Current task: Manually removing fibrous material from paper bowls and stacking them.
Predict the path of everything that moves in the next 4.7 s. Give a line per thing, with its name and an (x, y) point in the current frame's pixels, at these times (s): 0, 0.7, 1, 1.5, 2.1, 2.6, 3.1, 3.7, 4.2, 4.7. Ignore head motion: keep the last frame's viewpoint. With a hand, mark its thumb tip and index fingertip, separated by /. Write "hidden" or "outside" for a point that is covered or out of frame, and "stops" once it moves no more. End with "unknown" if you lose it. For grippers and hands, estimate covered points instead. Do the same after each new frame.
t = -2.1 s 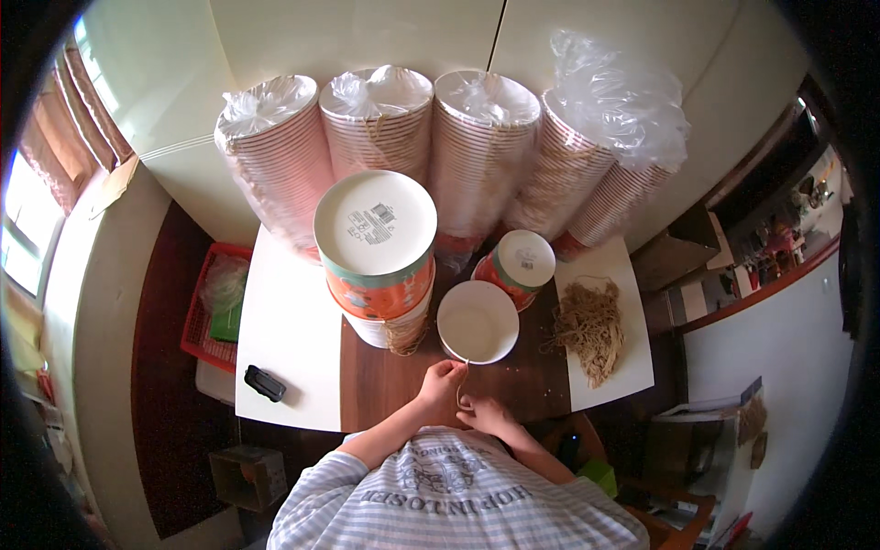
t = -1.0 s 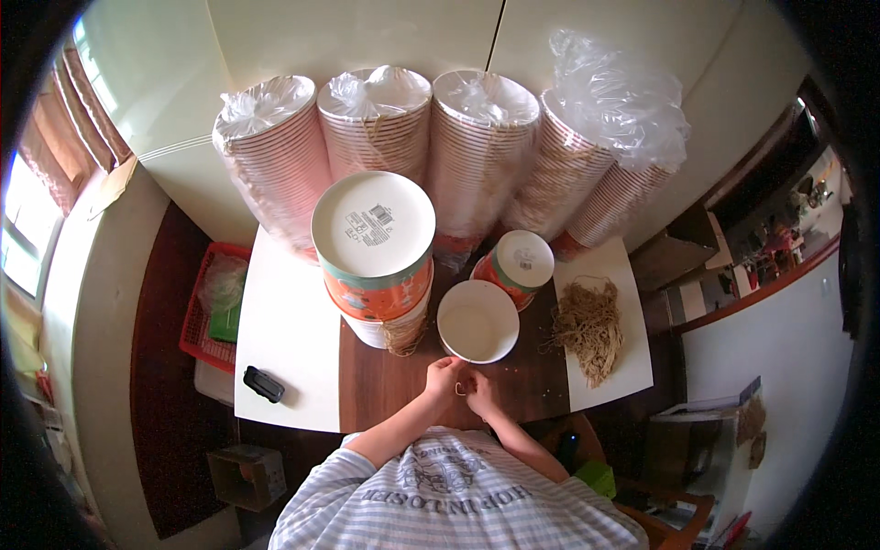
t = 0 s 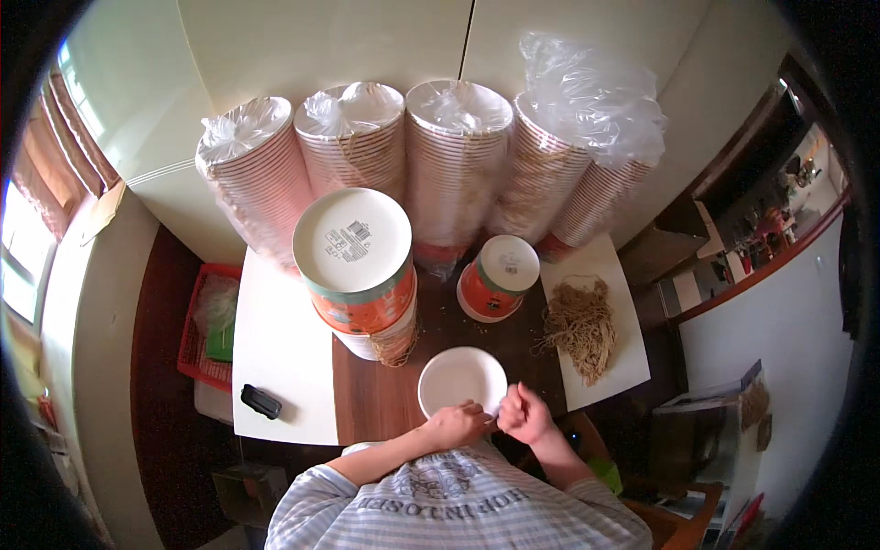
orange paper bowl with twine handle: (462, 384) (459, 393) (458, 395) (463, 394) (465, 395) (464, 395) (465, 395) (481, 375) stops
piece of twine: (490, 418) (464, 397) (463, 403) (428, 393) (431, 388) (429, 389) (424, 390) (443, 384) (445, 386) (454, 378)
left hand: (477, 423)/(480, 418) (458, 399)/(466, 392) (458, 410)/(461, 403) (421, 400)/(423, 395) (413, 391)/(412, 394) (414, 397)/(417, 386) (416, 396)/(418, 389) (429, 397)/(433, 388) (423, 387)/(430, 385) (451, 388)/(451, 380)
right hand: (521, 386)/(520, 409) (502, 346)/(501, 366) (500, 347)/(500, 367) (430, 398)/(428, 388) (435, 392)/(435, 390) (432, 393)/(434, 391) (427, 392)/(429, 389) (449, 380)/(448, 380) (463, 377)/(459, 374) (461, 378)/(451, 372)

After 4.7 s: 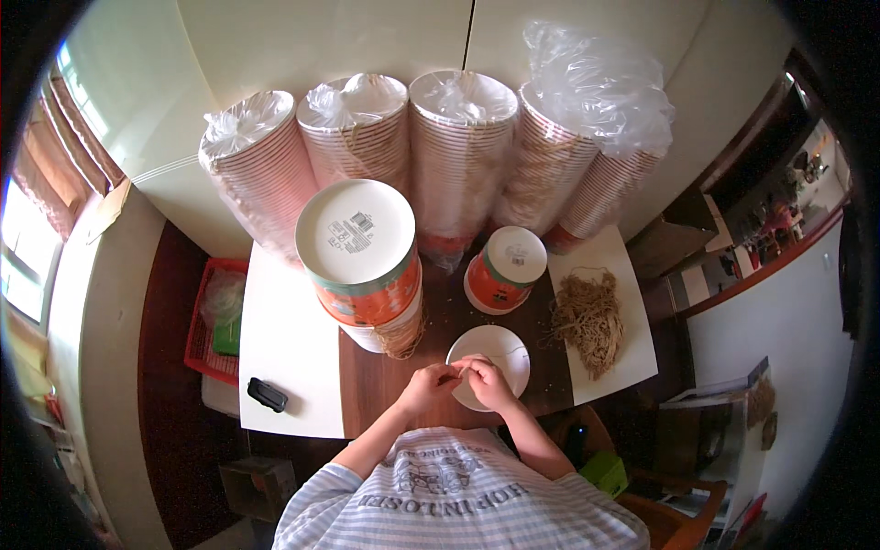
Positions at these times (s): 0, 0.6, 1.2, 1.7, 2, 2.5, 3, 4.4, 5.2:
left hand: (457, 382)/(457, 374) (448, 381)/(451, 379) (443, 374)/(444, 373) (446, 382)/(440, 371) (449, 382)/(445, 366) (432, 384)/(434, 378) (441, 380)/(442, 381) stops
right hand: (466, 371)/(457, 365) (463, 376)/(456, 362) (463, 378)/(466, 375) (453, 385)/(452, 368) (452, 381)/(451, 362) (451, 378)/(459, 364) (452, 378)/(460, 367) stops

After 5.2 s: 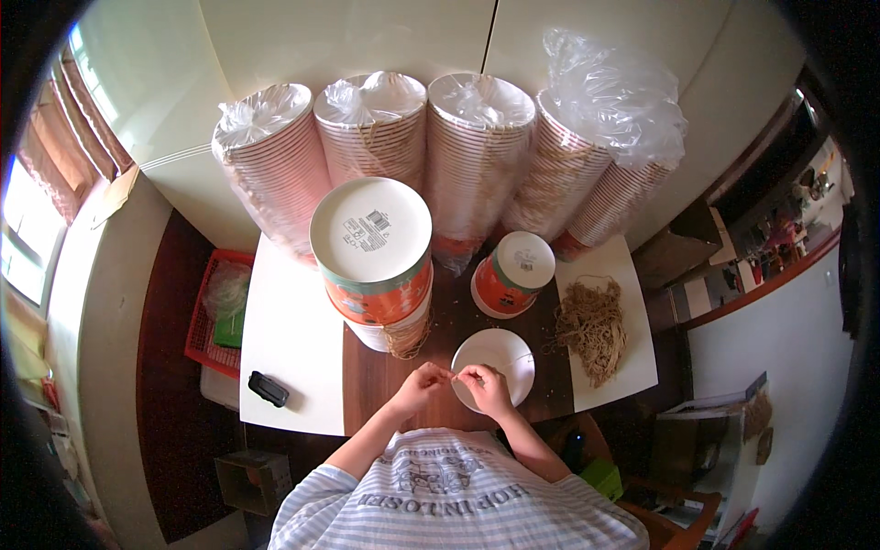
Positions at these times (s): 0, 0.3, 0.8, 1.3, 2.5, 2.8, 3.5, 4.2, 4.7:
orange paper bowl with twine handle: (492, 370) (494, 369) (493, 370) (489, 371) (484, 370) (483, 371) (478, 350) (473, 345) (472, 342)
left hand: (447, 384)/(450, 377) (450, 381)/(451, 375) (446, 383)/(449, 381) (449, 380)/(449, 376) (450, 388)/(451, 383) (436, 383)/(437, 376) (442, 387)/(442, 382) (446, 393)/(450, 395) (447, 378)/(448, 379)
right hand: (462, 375)/(463, 374) (464, 375)/(464, 373) (463, 378)/(463, 376) (462, 377)/(464, 375) (463, 382)/(464, 376) (472, 383)/(477, 375) (463, 410)/(468, 393) (454, 404)/(456, 405) (463, 409)/(459, 410)

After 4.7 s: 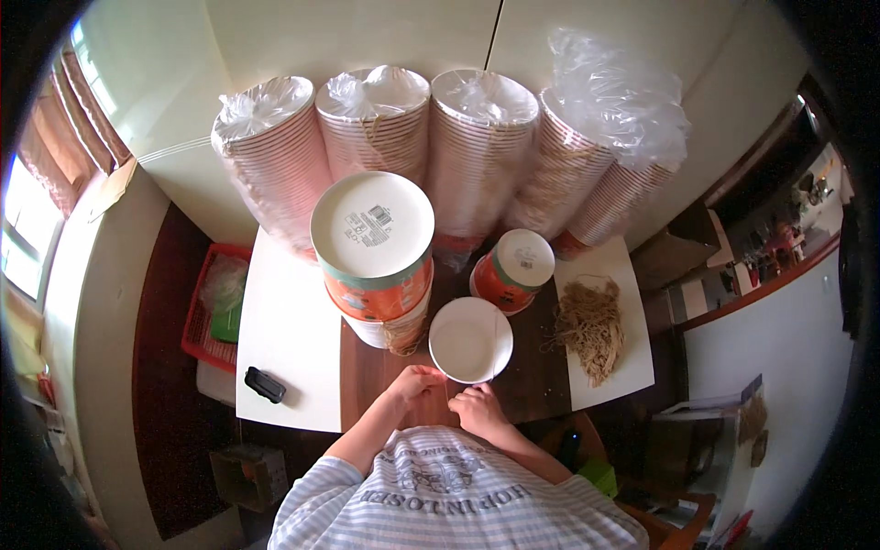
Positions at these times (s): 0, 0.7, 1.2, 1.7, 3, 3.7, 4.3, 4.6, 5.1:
orange paper bowl with twine handle: (470, 340) (483, 336) (489, 340) (451, 404) (379, 236) stops
piece of twine: (448, 385) (501, 345) (468, 373) (467, 360) hidden hidden hidden hidden hidden
left hand: (444, 375)/(446, 377) (454, 369)/(454, 371) (430, 364)/(428, 362) (413, 364)/(416, 344) (320, 254)/(327, 265) (322, 258)/(324, 258) (383, 359)/(379, 361) (409, 377)/(404, 377) (418, 380)/(410, 380)
right hand: (460, 406)/(457, 408) (460, 400)/(456, 401) (476, 383)/(481, 373) (496, 370)/(493, 364) (434, 257)/(432, 237) (434, 273)/(434, 254) (517, 283)/(515, 275) (523, 278)/(522, 269) (516, 287)/(521, 282)

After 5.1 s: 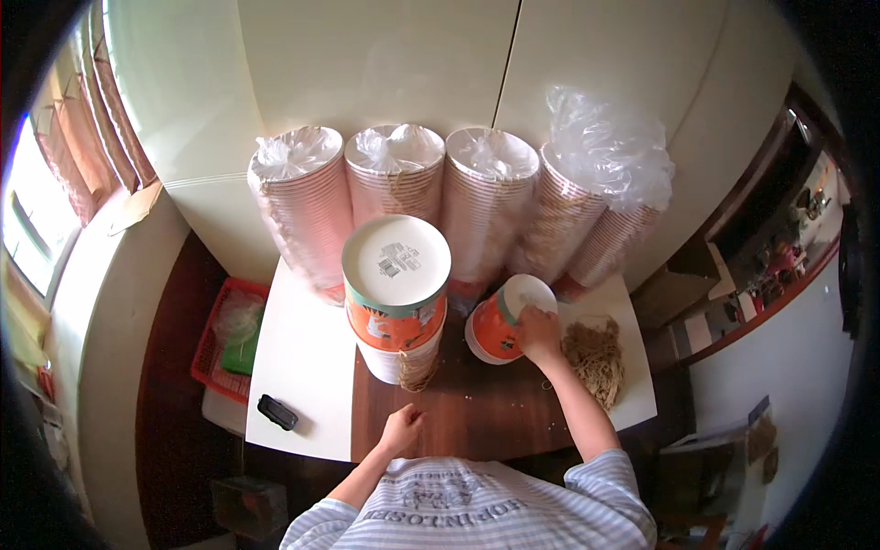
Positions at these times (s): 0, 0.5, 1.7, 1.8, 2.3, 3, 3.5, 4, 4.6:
orange paper bowl with teal base: (513, 319) (510, 352) (505, 319) (487, 322) (473, 324) stops
orange paper bowl with teal base: hidden hidden (460, 407) (467, 408) (472, 401) (556, 331) (534, 320) (542, 325) (542, 325)
left hand: (426, 414)/(418, 414) (458, 381)/(460, 373) (408, 419)/(417, 404) (413, 419)/(421, 404) (422, 414)/(429, 401) (401, 406)/(421, 403) (405, 409)/(425, 407) (413, 404)/(428, 404) (409, 401)/(428, 401)
right hand: (518, 327)/(523, 322) (532, 351)/(542, 346) (512, 335)/(515, 332) (492, 341)/(496, 340) (506, 409)/(508, 349) (562, 346)/(590, 297) (517, 333)/(540, 298) (489, 425)/(496, 367) (500, 422)/(506, 354)

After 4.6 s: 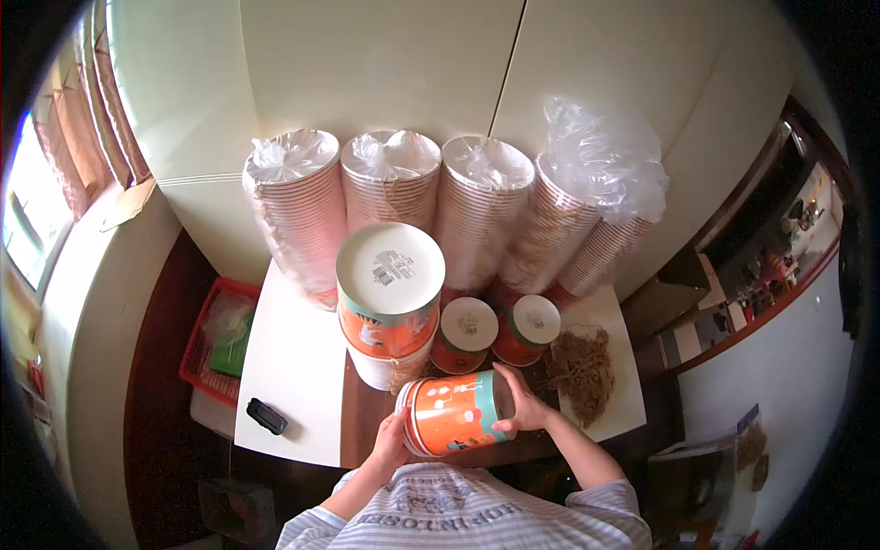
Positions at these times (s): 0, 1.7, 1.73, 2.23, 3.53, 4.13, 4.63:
orange paper bowl with teal base: (461, 411) (520, 301) stops
orange paper bowl with teal base: hidden (471, 414) (475, 413) (542, 394) (541, 351) stops
orange paper bowl with teal base: hidden hidden hidden (415, 423) (465, 426) (480, 424) (585, 363)
orange paper bowl with teal base: hidden hidden hidden hidden hidden (421, 416) (452, 417)
left hand: (402, 407)/(421, 406) (406, 411)/(421, 416) (408, 411)/(422, 417) (365, 408)/(375, 414) (407, 419)/(421, 419) (405, 408)/(415, 415) (404, 416)/(407, 424)
right hand: (492, 430)/(500, 362) (485, 445)/(495, 382) (487, 447)/(498, 382) (529, 430)/(541, 375) (497, 444)/(503, 392) (505, 463)/(521, 394) (639, 388)/(620, 358)

